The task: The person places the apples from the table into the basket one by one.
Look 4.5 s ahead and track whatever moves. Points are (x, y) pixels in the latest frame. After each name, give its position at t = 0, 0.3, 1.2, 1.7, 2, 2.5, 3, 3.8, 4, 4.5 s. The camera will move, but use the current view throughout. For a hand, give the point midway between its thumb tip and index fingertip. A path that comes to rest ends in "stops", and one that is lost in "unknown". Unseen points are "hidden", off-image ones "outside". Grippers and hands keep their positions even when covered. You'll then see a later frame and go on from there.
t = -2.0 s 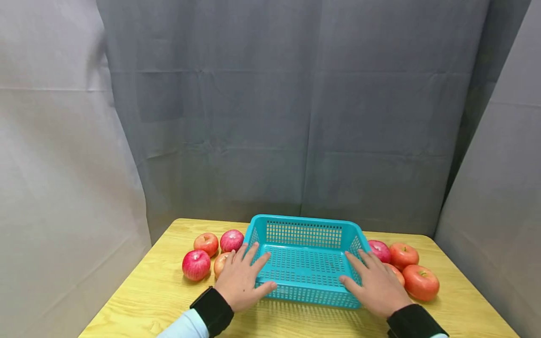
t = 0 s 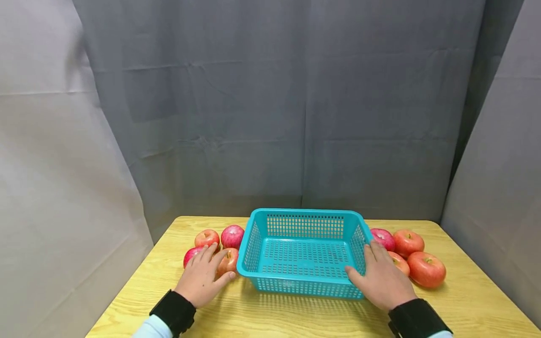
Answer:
dark pink-red apple: (195, 261) (195, 261) (195, 261) (201, 260) (201, 261) (200, 261) (199, 261) (204, 242) (216, 230) (245, 227)
left hand: (241, 259) (229, 256) (220, 253) (219, 255) (219, 255) (219, 255) (217, 255) (223, 236) (234, 227) (261, 224)

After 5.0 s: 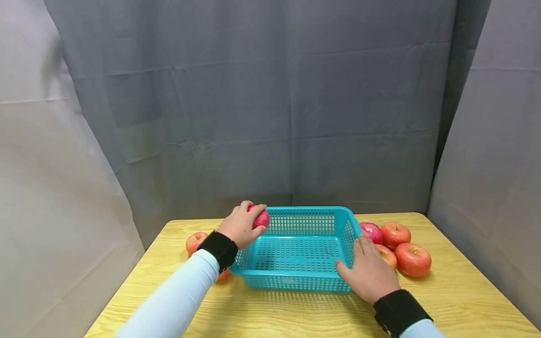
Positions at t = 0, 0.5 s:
dark pink-red apple: (258, 219) (282, 216)
left hand: (274, 217) (296, 215)

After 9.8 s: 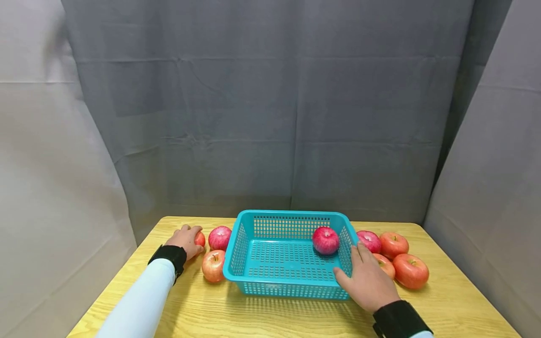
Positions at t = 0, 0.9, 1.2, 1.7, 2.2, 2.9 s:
orange-red apple: (195, 241) (204, 225) (212, 220) (228, 215) (248, 216) (271, 220)
left hand: (212, 237) (221, 223) (229, 218) (244, 214) (263, 214) (286, 220)

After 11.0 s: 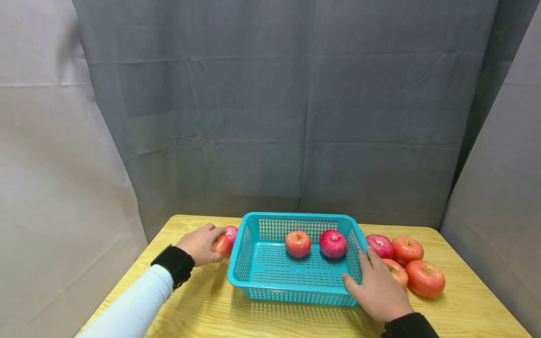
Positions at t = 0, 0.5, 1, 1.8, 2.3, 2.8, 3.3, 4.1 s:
orange-yellow red apple: (220, 246) (226, 229) (240, 224) (264, 227) (270, 231) (268, 239) stops
left hand: (233, 242) (244, 227) (256, 222) (277, 225) (283, 230) (281, 235) stops

